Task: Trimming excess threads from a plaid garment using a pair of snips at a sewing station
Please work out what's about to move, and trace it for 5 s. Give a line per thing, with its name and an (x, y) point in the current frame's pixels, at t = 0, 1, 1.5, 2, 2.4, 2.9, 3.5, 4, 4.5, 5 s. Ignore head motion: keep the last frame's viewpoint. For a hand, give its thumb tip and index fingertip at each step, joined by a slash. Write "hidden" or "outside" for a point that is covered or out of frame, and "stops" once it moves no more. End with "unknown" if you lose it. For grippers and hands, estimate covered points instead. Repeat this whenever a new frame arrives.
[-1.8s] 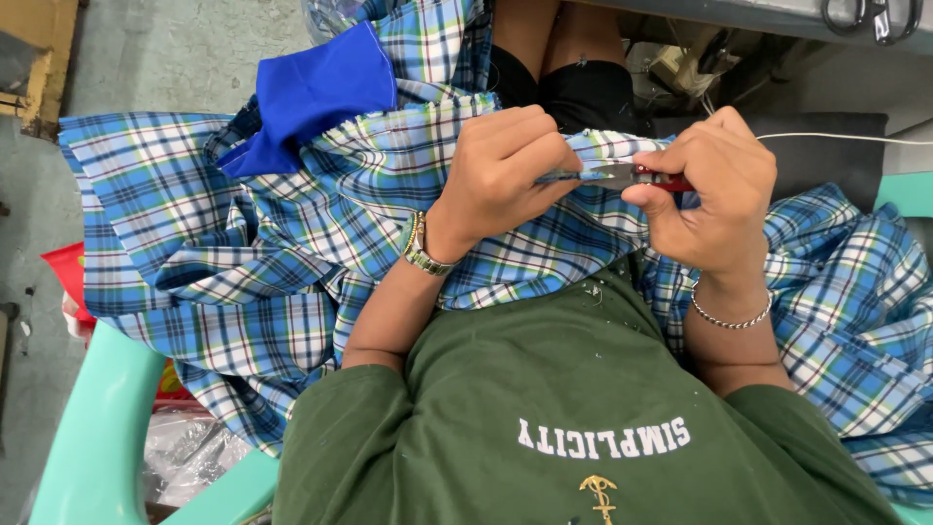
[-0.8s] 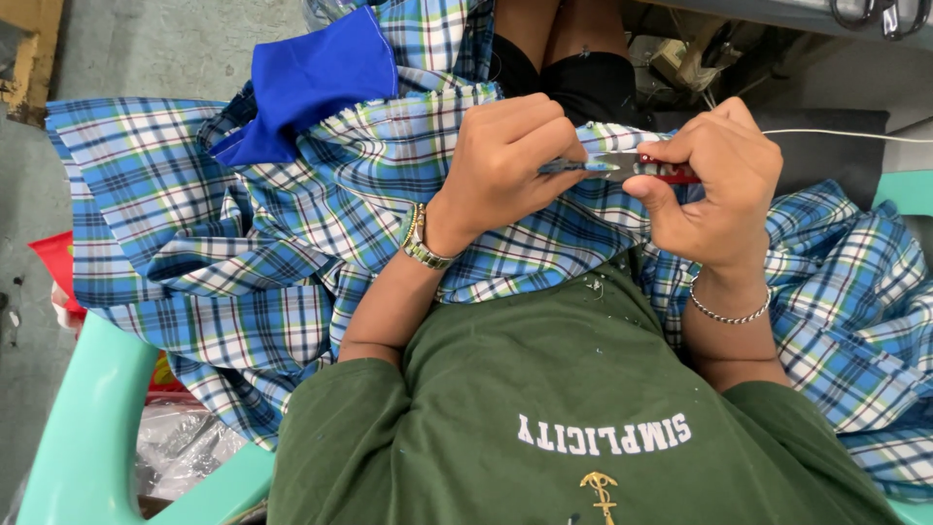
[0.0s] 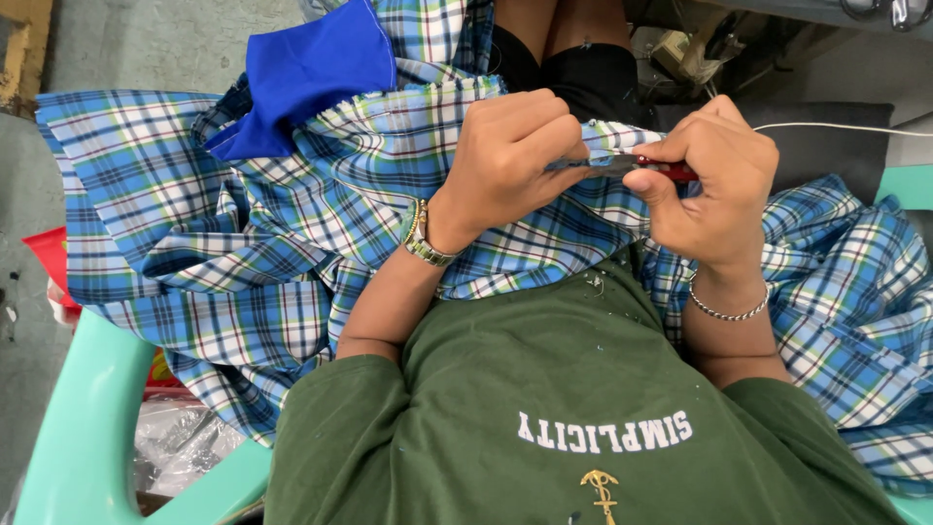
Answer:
left hand: (609, 142)/(559, 160) (620, 164)/(568, 152) (613, 157)/(575, 151) (613, 162)/(570, 159) (609, 168)/(568, 159) (612, 157)/(571, 159) (602, 148)/(572, 162) (605, 159)/(569, 157) (609, 169)/(568, 162) (597, 155)/(561, 166)
right hand: (630, 178)/(645, 162) (634, 174)/(651, 158) (627, 179)/(644, 155) (629, 175)/(644, 160) (633, 179)/(649, 161) (627, 175)/(644, 161) (623, 178)/(638, 164) (621, 180)/(637, 164) (620, 181)/(635, 165) (608, 203)/(627, 153)

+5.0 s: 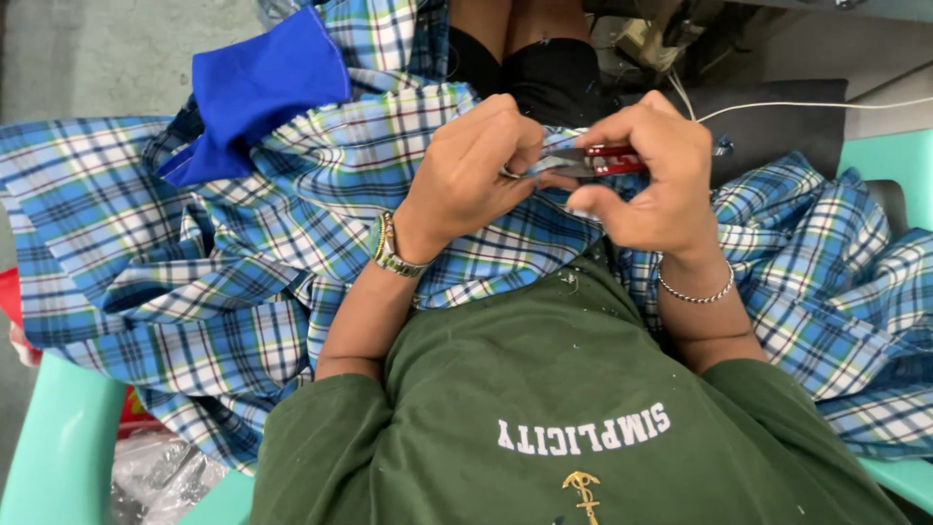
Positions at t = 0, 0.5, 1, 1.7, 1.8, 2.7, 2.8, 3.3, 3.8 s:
red-handled thread snips: (590, 162) (617, 176) (633, 169) (609, 170) (616, 175) (612, 166) (607, 170) (601, 173) (594, 171)
left hand: (554, 156)/(520, 169) (553, 140)/(525, 150) (532, 121)/(521, 155) (559, 153)/(533, 163) (559, 156)/(532, 161) (557, 154)/(532, 157) (555, 146)/(532, 160) (537, 129)/(522, 169) (538, 129)/(522, 169)
right hand: (570, 202)/(587, 150) (630, 155)/(597, 153) (617, 186)/(616, 148) (604, 195)/(622, 161) (612, 197)/(627, 158) (598, 191)/(629, 155) (593, 195)/(620, 160) (587, 195)/(611, 164) (581, 194)/(605, 164)

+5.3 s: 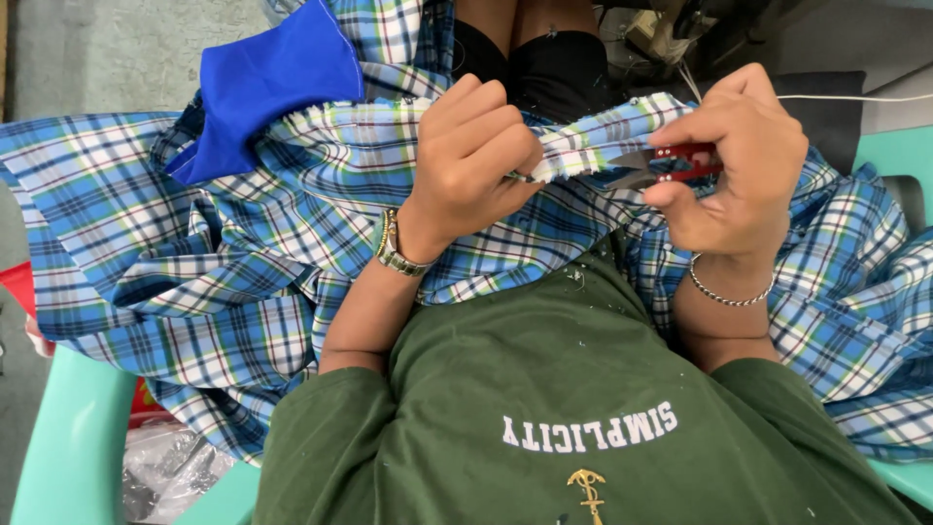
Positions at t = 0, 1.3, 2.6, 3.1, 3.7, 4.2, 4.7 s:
red-handled thread snips: (663, 165) (642, 153) (613, 164) (612, 165) (597, 169) (591, 168) (630, 130)
left hand: (519, 117)/(500, 175) (543, 125)/(509, 165) (534, 117)/(519, 166) (540, 118)/(522, 164) (534, 124)/(526, 165) (549, 140)/(531, 163) (556, 150)/(546, 151)
right hand: (644, 206)/(654, 137) (622, 183)/(648, 145) (596, 190)/(626, 158) (591, 191)/(624, 158) (582, 194)/(611, 159) (570, 197)/(601, 153) (592, 158)/(625, 110)

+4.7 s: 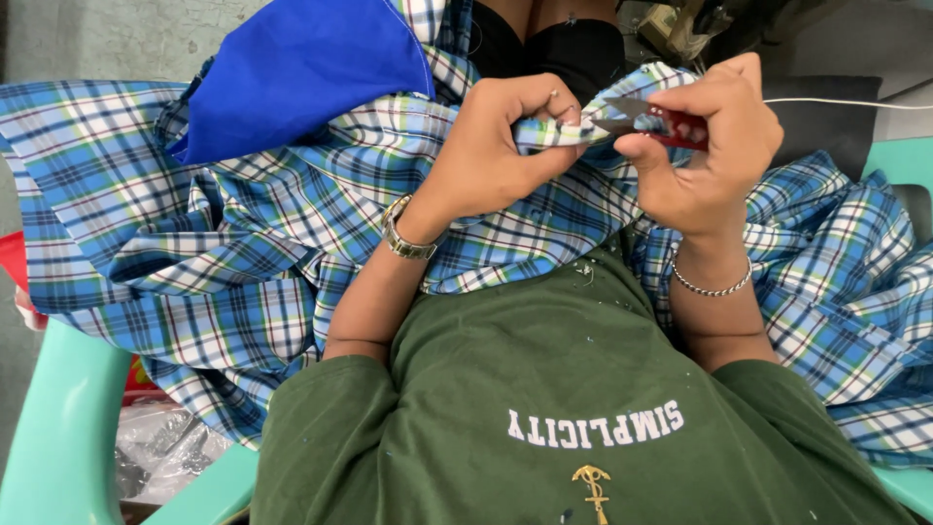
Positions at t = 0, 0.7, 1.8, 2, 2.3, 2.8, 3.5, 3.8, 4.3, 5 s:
red-handled thread snips: (656, 124) (626, 136) (609, 139) (613, 135) (605, 136) (619, 130) (647, 119) (631, 128) (611, 132) (607, 138)
left hand: (578, 141)/(569, 142) (583, 138)/(578, 142) (578, 144)/(562, 145) (579, 141)/(560, 146) (577, 144)/(557, 147) (583, 138)/(565, 141) (584, 141)/(579, 132) (585, 148)/(576, 143) stops
right hand: (615, 151)/(651, 103) (601, 157)/(642, 136) (589, 160)/(629, 131) (590, 155)/(629, 128) (584, 158)/(621, 126) (597, 154)/(623, 117) (632, 129)/(639, 108) (616, 153)/(631, 108) (604, 151)/(623, 121) (595, 158)/(618, 119)

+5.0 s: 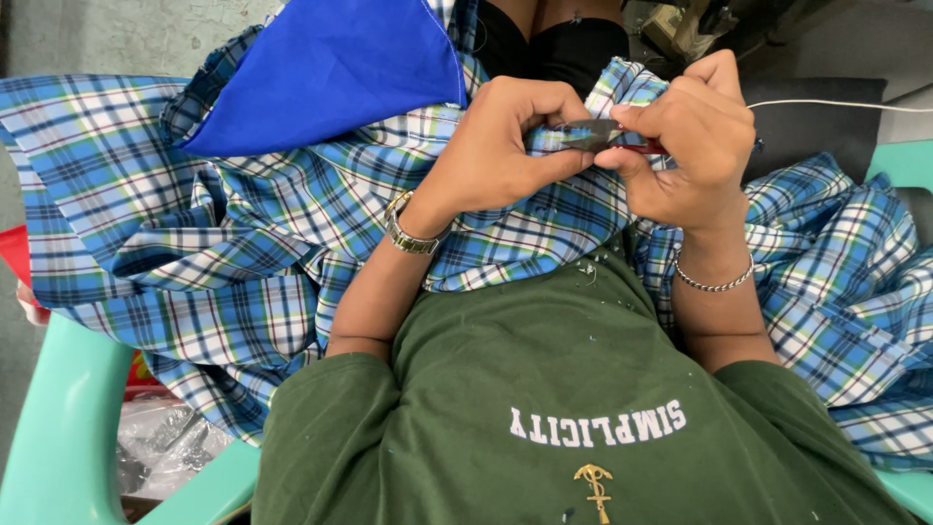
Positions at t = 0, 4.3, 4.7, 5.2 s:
red-handled thread snips: (614, 137) (607, 136) (598, 106) (647, 83)
blue plaid garment with blue pocket: (343, 193) (315, 218) stops
left hand: (592, 153)/(580, 155) (581, 118)/(538, 150) (582, 122)/(558, 141) (550, 110)/(552, 107)

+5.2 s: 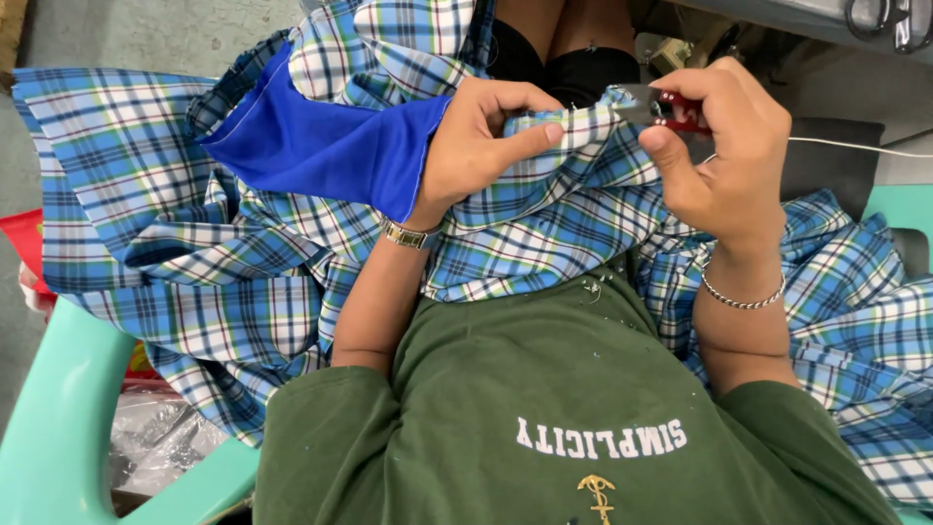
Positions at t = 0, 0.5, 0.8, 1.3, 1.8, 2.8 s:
red-handled thread snips: (663, 109) (598, 136) (597, 137) (587, 137) (587, 139) (604, 162)
left hand: (568, 129)/(570, 126) (571, 150)/(565, 143) (573, 154)/(566, 144) (575, 153)/(565, 146) (574, 149)/(555, 145) (571, 162)/(563, 155)
right hand: (648, 133)/(656, 93) (587, 151)/(606, 121) (589, 140)/(607, 126) (578, 141)/(600, 123) (578, 147)/(598, 125) (608, 151)/(596, 153)

